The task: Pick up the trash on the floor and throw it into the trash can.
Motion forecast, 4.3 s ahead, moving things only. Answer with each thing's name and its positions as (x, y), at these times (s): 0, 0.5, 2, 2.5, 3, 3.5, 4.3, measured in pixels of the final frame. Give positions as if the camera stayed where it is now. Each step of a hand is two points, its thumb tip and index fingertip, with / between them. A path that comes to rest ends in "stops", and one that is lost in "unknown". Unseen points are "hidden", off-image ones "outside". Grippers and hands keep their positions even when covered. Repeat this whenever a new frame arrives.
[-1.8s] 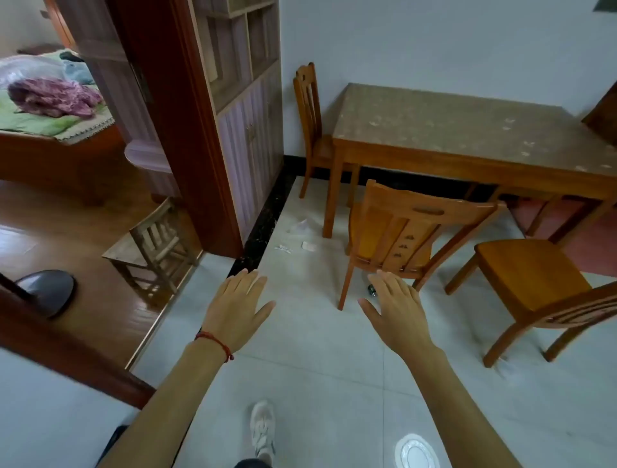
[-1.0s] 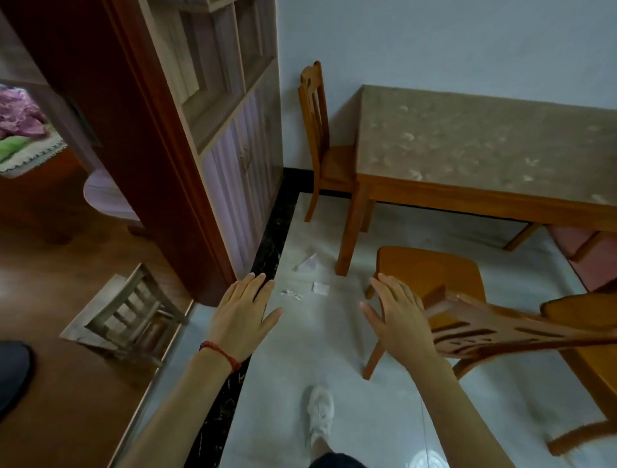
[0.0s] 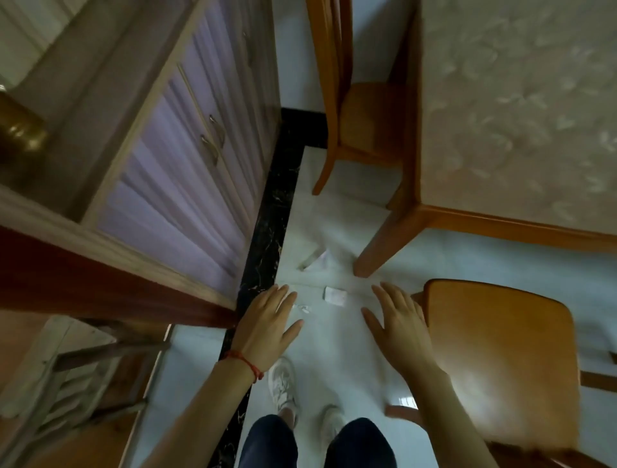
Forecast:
crumpled white and yellow wrapper: (304, 309) (304, 309) (302, 298) (295, 298) (298, 303) (287, 311) (212, 451)
folded white tissue: (335, 296) (335, 296) (332, 295) (328, 295) (335, 300) (338, 306) (322, 374)
left hand: (296, 327)/(289, 298) (297, 300)/(292, 286) (302, 301)/(299, 301) (296, 299)/(293, 304) (298, 307)/(295, 307) (290, 314)/(283, 319) (219, 460)/(209, 464)
right hand: (364, 308)/(374, 285) (341, 290)/(346, 276) (333, 295)/(333, 288) (325, 295)/(328, 286) (332, 301)/(334, 294) (337, 313)/(338, 301) (318, 397)/(319, 379)

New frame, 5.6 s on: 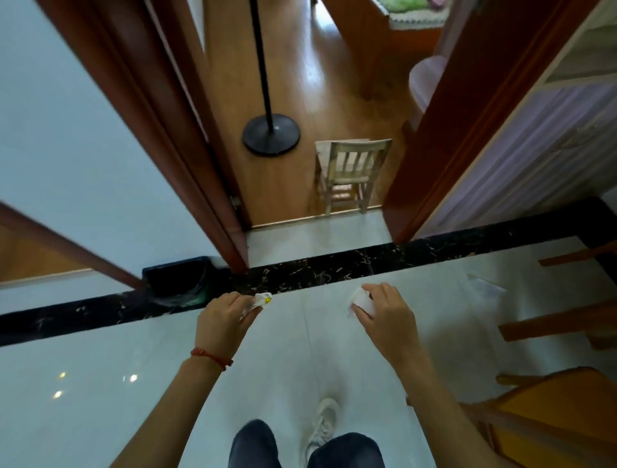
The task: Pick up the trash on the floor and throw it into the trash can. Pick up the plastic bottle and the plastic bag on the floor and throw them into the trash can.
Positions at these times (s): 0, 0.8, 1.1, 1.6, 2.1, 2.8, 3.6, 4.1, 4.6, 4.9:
crumpled white and yellow wrapper: (259, 301) (82, 360) (78, 322) (106, 305) (151, 301) (190, 279) (193, 286) (193, 286) (193, 286) hidden
folded white tissue: (362, 301) (146, 347) (130, 295) (142, 272) (173, 281) (192, 282) (158, 278) (162, 282) (162, 282) hidden
left hand: (256, 317)/(251, 309) (7, 406)/outside (11, 343)/outside (62, 295)/(52, 288) (125, 291)/(120, 288) (169, 275)/(165, 262) (135, 299)/(130, 288) (106, 280)/(105, 279) (81, 269)/(90, 257) (89, 264)/(106, 261)
right hand: (354, 309)/(363, 293) (123, 363)/(129, 340) (111, 305)/(117, 285) (124, 272)/(132, 259) (160, 281)/(167, 272) (182, 282)/(187, 273) (160, 278)/(166, 266) (167, 277)/(182, 264) (157, 295)/(182, 281) (173, 337)/(211, 328)

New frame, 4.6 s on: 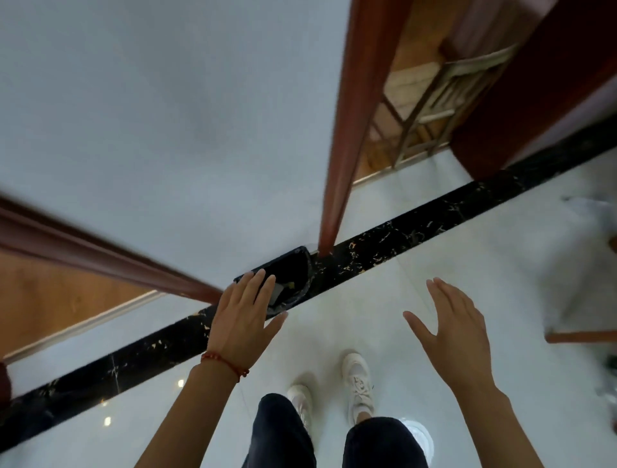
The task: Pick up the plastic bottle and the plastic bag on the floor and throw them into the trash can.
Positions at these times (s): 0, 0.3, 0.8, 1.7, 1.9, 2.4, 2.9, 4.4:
clear plastic bag with purple marks: (588, 206) (588, 206) (588, 206) (588, 206) (588, 206) (588, 206) (588, 206) (576, 202)
left hand: (286, 310)/(267, 288) (390, 306)/(345, 290) outside/(574, 269) outside outside outside outside (585, 179)/(585, 170)
right hand: (407, 316)/(429, 287) (542, 376)/(585, 348) outside outside outside outside outside (583, 196)/(588, 202)

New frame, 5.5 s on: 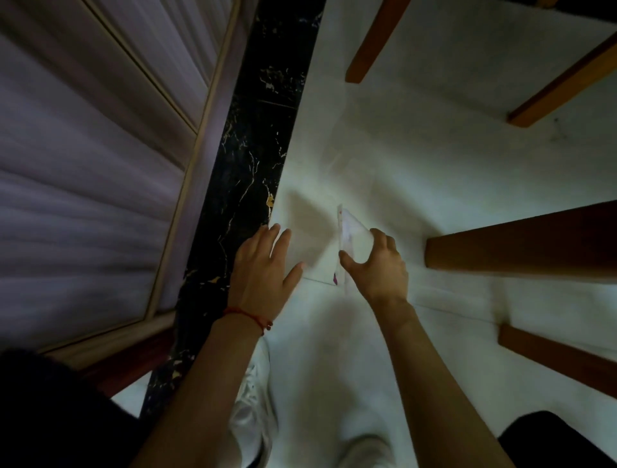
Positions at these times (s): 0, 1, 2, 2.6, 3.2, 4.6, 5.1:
clear plastic bag with purple marks: (352, 246) hidden hidden hidden hidden outside outside

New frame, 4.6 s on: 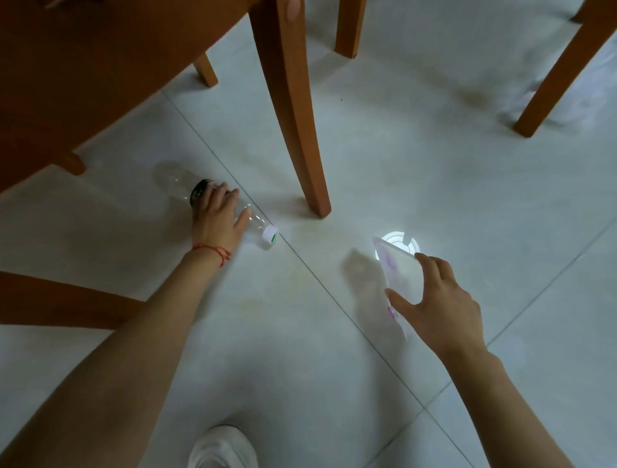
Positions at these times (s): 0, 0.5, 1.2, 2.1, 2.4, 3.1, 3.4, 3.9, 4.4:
clear plastic bag with purple marks: (398, 280) (414, 281) (395, 293) outside hidden hidden hidden hidden hidden
clear plastic bottle with green label: (214, 201) (286, 288) (285, 300) outside hidden hidden hidden hidden hidden
left hand: (245, 210)/(233, 194) (317, 311)/(310, 284) (298, 279)/(253, 256) outside/(520, 155) unknown
right hand: (389, 292)/(416, 257) (402, 292)/(432, 260) (382, 304)/(410, 270) unknown

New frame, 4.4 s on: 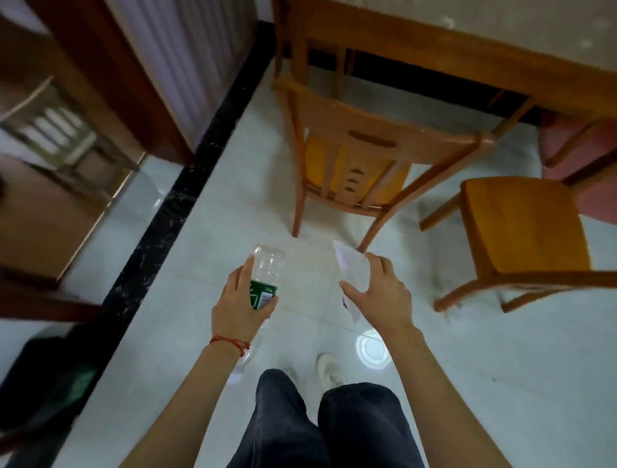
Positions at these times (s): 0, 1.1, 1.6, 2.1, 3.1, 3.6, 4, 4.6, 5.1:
clear plastic bag with purple marks: (352, 273) outside outside outside (6, 376) outside outside stops
clear plastic bottle with green label: (259, 300) outside outside outside (4, 402) outside outside outside hidden
left hand: (276, 298)/(252, 259) outside outside outside (24, 393)/(2, 381) (6, 430)/outside (12, 433)/outside outside outside
right hand: (342, 279)/(366, 253) outside outside outside (13, 385)/(12, 361) (1, 399)/outside (3, 406)/outside outside outside

